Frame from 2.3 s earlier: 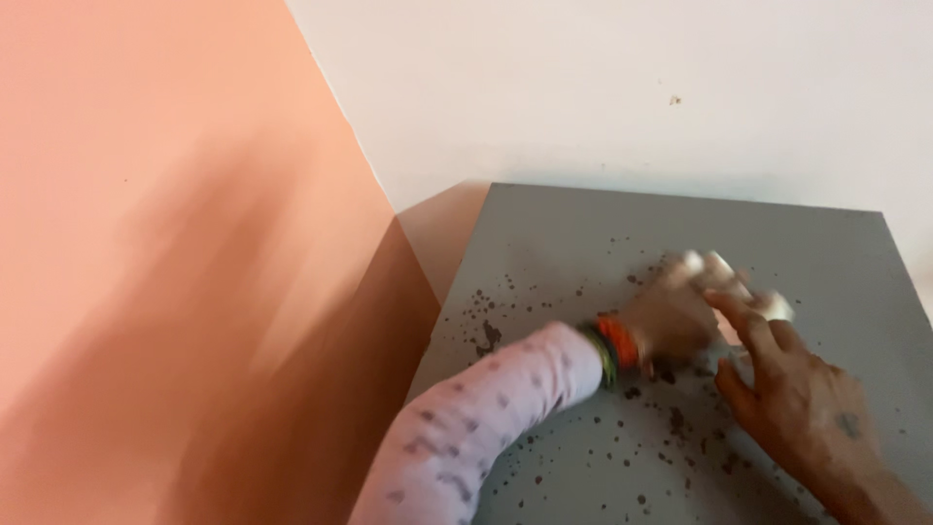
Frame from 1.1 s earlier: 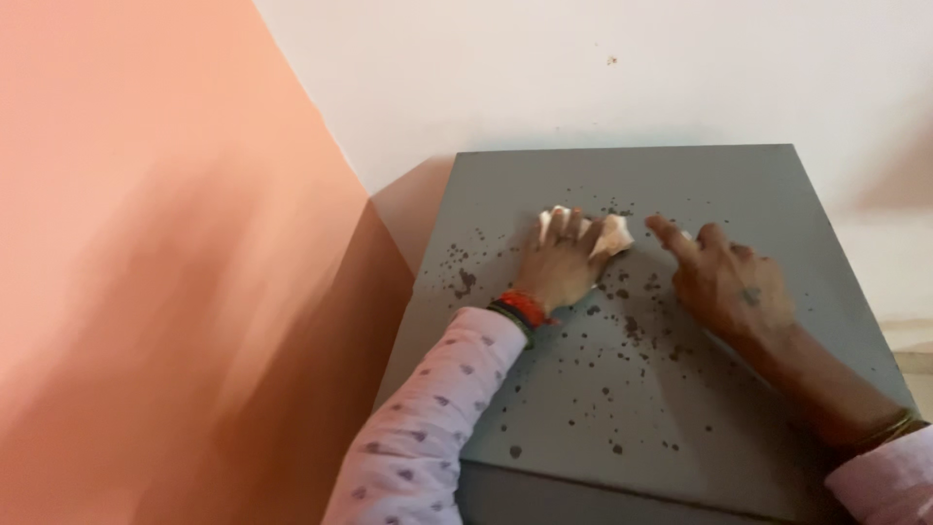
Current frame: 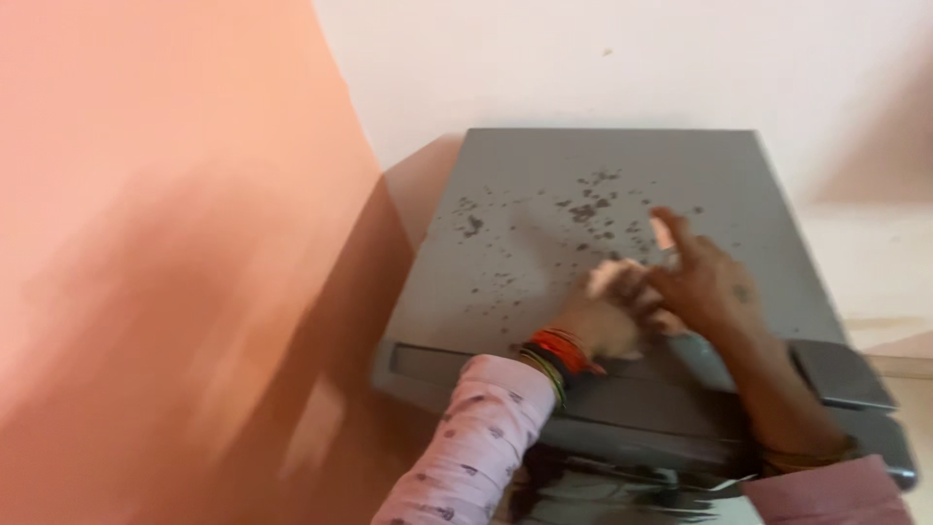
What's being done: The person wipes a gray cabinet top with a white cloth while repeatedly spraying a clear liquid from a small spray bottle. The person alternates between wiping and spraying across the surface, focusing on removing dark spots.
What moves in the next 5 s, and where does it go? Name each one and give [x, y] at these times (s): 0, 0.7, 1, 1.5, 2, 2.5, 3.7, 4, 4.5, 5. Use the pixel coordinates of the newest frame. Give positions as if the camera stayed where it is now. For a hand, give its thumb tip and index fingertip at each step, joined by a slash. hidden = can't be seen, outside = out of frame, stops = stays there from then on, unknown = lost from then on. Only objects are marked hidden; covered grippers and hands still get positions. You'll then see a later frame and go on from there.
white cloth: [630, 289] [600, 263] [526, 222] [506, 222] [636, 301] [618, 268] [606, 262] [497, 216] [635, 314] [648, 276]
small clear spray bottle: [671, 265] [654, 263] [637, 268] [674, 249] [668, 256] [663, 253] [642, 265] [656, 251] [657, 263] [672, 264]
left hand: [636, 347]/[660, 308] [623, 287]/[622, 248] [561, 247]/[545, 216] [544, 248]/[526, 210] [648, 342]/[655, 314] [628, 322]/[651, 269] [636, 303]/[653, 278] [526, 217]/[502, 177] [630, 341]/[648, 306] [658, 328]/[687, 299]
right hand: [661, 274]/[666, 216] [647, 272]/[641, 219] [634, 280]/[616, 228] [661, 254]/[659, 202] [651, 265]/[650, 210] [647, 265]/[645, 206] [639, 269]/[624, 219] [652, 260]/[642, 206] [642, 263]/[644, 204] [649, 268]/[660, 207]

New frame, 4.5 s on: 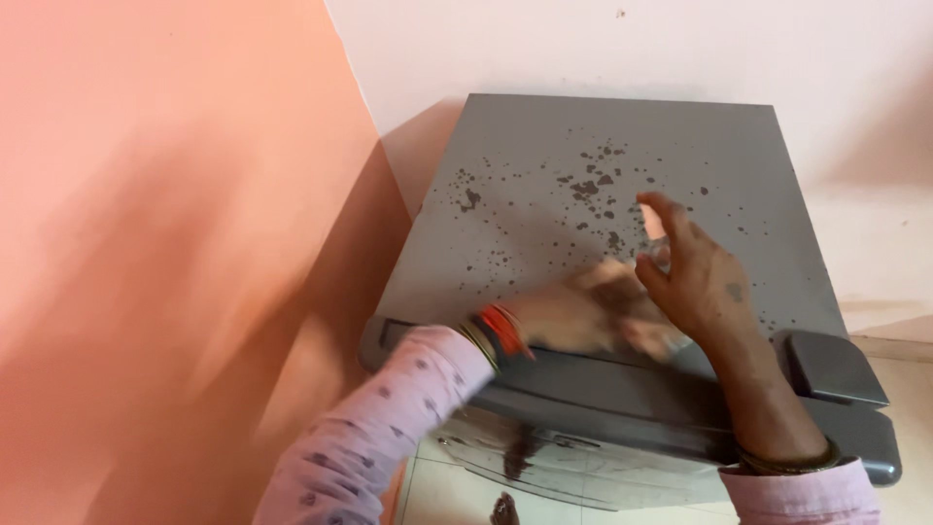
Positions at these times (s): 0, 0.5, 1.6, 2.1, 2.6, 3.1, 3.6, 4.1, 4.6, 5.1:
white cloth: [634, 306] [651, 266] [587, 182] [679, 325] [710, 309] [703, 256] [620, 179] [719, 324] [806, 356] [562, 151]
small clear spray bottle: [660, 255] [676, 257] [679, 282] [756, 319] [762, 323] [778, 332] [776, 333] [772, 352] [750, 372] [769, 282]
left hand: [627, 334]/[647, 298] [657, 321]/[690, 292] [605, 217]/[623, 194] [656, 352]/[688, 353] [702, 354]/[743, 333] [704, 293]/[726, 274] [626, 200]/[652, 177] [711, 380]/[746, 365] [763, 330]/[805, 317] [595, 150]/[583, 118]
right hand: [644, 254]/[651, 191] [651, 260]/[667, 195] [665, 285]/[673, 231] [731, 314]/[749, 254] [741, 316]/[760, 263] [752, 320]/[781, 265] [744, 327]/[783, 262] [733, 336]/[781, 280] [723, 356]/[754, 300] [743, 279]/[756, 205]

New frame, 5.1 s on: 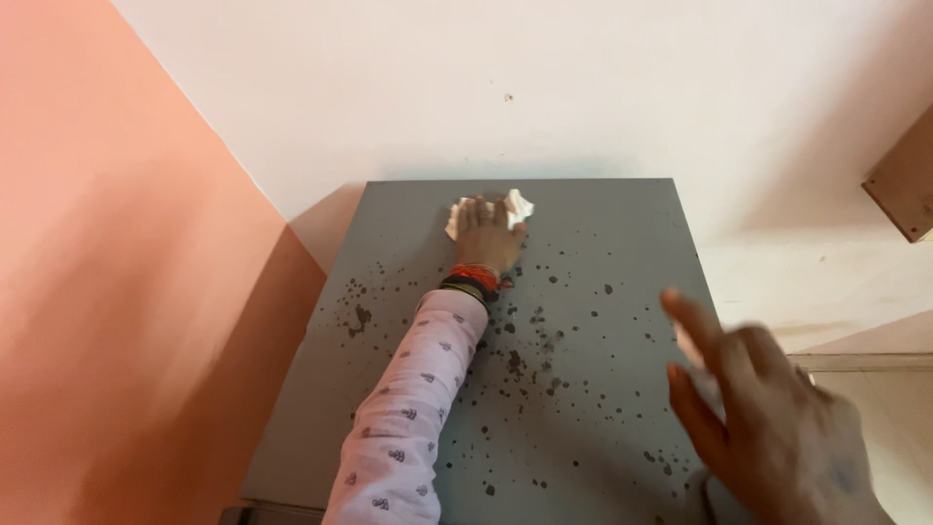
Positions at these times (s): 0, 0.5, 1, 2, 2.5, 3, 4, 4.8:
white cloth: [491, 214] [627, 265] [572, 336] [597, 355] [495, 388] [599, 248] [489, 310] [418, 437]
small clear spray bottle: [700, 379] [656, 332] [648, 330] [483, 337] [461, 327] [441, 328] [439, 322] [426, 318]
left hand: [525, 210]/[508, 179] [642, 309]/[647, 300] [619, 346]/[622, 315] [503, 348]/[495, 312] [484, 330]/[479, 292] [466, 338]/[442, 254] [458, 328]/[446, 271] [443, 315]/[435, 266]
right hand: [675, 373]/[677, 292] [644, 328]/[642, 274] [622, 320]/[656, 250] [601, 420]/[581, 376] [508, 402]/[503, 380] [570, 272]/[571, 265] [479, 364]/[480, 354] [438, 443]/[417, 419]

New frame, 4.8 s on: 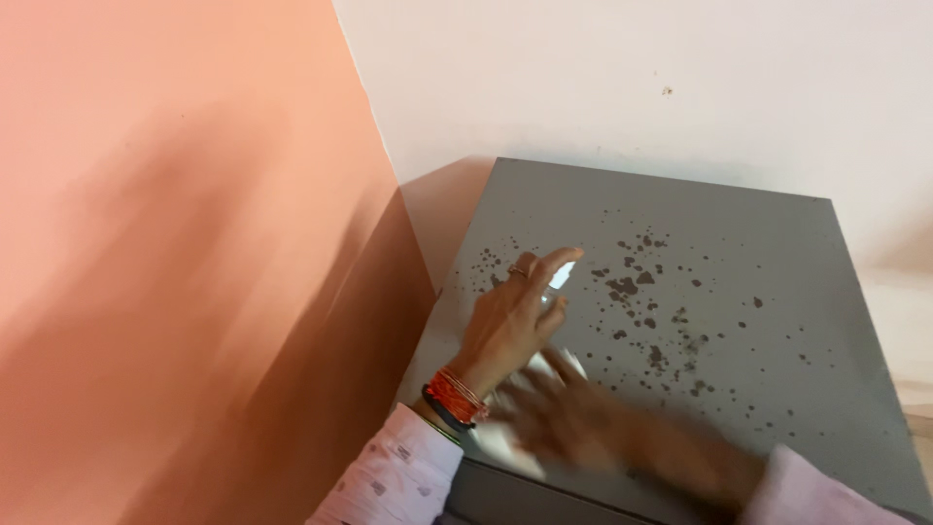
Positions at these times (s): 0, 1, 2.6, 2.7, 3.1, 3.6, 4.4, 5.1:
white cloth: [525, 416] [682, 332] [505, 380] [524, 417] [705, 239] [707, 337] [797, 409] [711, 281]
small clear spray bottle: [547, 299] [618, 308] [549, 299] [560, 312] [574, 309] [592, 321] [617, 343] [581, 326]
left hand: [561, 299]/[569, 249] [639, 318]/[646, 250] [568, 311]/[565, 247] [579, 318]/[579, 251] [574, 322]/[600, 264] [591, 339]/[623, 283] [614, 351]/[649, 301] [586, 326]/[611, 277]
right hand: [529, 426]/[505, 399] [711, 242]/[714, 212] [495, 363]/[461, 331] [527, 404]/[501, 385] [687, 235]/[694, 189] [677, 363]/[670, 321] [716, 384]/[709, 329] [696, 300]/[694, 247]

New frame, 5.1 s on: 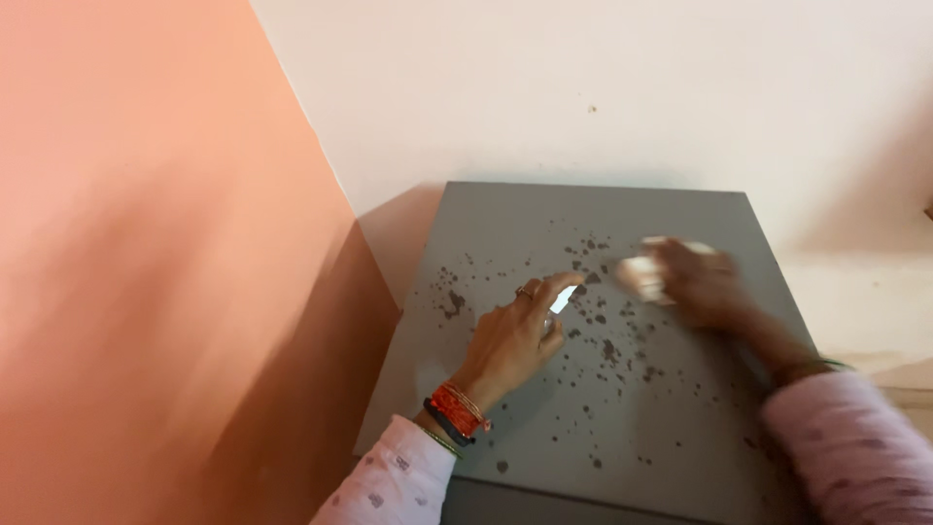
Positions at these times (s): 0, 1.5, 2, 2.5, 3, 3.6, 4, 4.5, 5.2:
white cloth: [659, 268] [643, 223] [565, 223] [598, 263] [510, 393] [547, 254] [576, 233] [587, 364] [496, 372]
small clear spray bottle: [550, 321] [562, 321] [534, 300] [527, 287] [498, 264] [465, 292] [480, 296] [496, 293] [473, 289]
left hand: [554, 321]/[571, 273] [573, 328]/[577, 276] [542, 303]/[544, 251] [533, 298]/[533, 244] [502, 279]/[499, 223] [476, 294]/[467, 244] [491, 295]/[490, 247] [502, 298]/[507, 247] [480, 296]/[476, 244]
right hand: [654, 288]/[646, 240] [633, 229]/[635, 200] [551, 241]/[546, 209] [611, 275]/[612, 245] [517, 417]/[487, 379] [529, 303]/[518, 270] [540, 270]/[537, 229] [581, 366]/[578, 366] [480, 364]/[473, 328]

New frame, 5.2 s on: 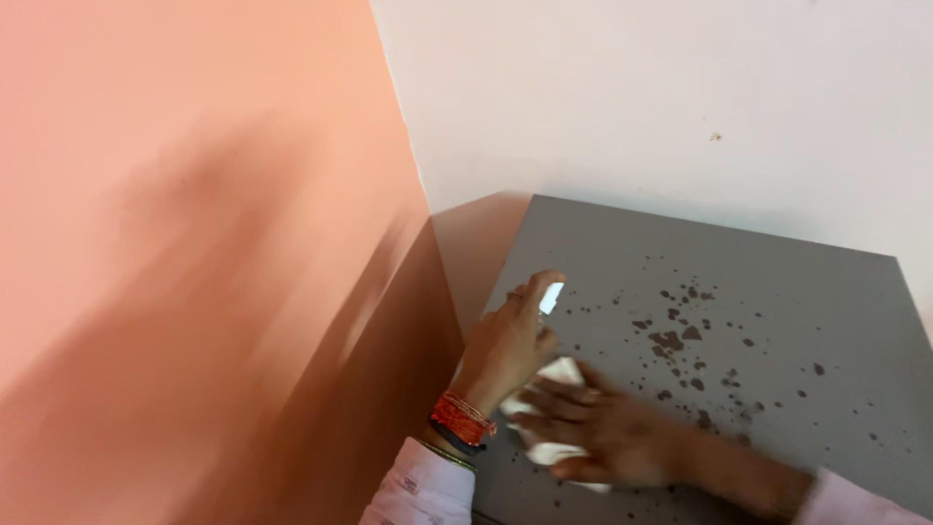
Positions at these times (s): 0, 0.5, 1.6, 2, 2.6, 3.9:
white cloth: [554, 417] [552, 288] [525, 431] [822, 274] [872, 330] [771, 367]
small clear spray bottle: [541, 321] [512, 311] [552, 310] [660, 389] [652, 402] [744, 390]
left hand: [547, 329]/[551, 272] [527, 320]/[518, 259] [565, 318]/[567, 256] [669, 409]/[691, 343] [652, 420]/[685, 358] [743, 409]/[763, 344]
right hand: [539, 406]/[533, 362] [538, 317]/[528, 274] [516, 448]/[499, 415] [763, 296]/[758, 264] [783, 322]/[779, 292] [755, 383]/[739, 350]

